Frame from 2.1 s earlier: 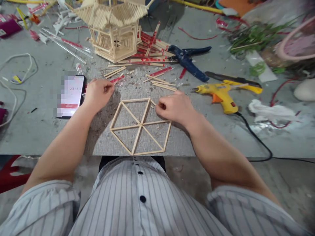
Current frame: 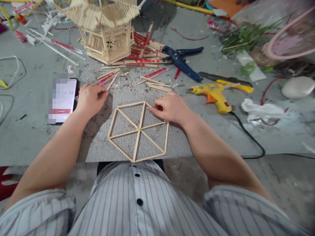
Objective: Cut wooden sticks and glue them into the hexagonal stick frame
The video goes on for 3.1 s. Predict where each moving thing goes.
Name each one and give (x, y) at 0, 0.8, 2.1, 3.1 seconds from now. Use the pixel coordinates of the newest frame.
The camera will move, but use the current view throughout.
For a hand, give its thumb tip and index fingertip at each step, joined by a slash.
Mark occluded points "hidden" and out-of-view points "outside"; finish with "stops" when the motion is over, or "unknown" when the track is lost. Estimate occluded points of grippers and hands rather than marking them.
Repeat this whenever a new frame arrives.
hexagonal wooden stick frame: (139, 130) (139, 130) (159, 120) (138, 116)
right hand: (150, 109)/(157, 113) (150, 108)/(156, 112) (172, 97)/(180, 101) (160, 88)/(158, 87)

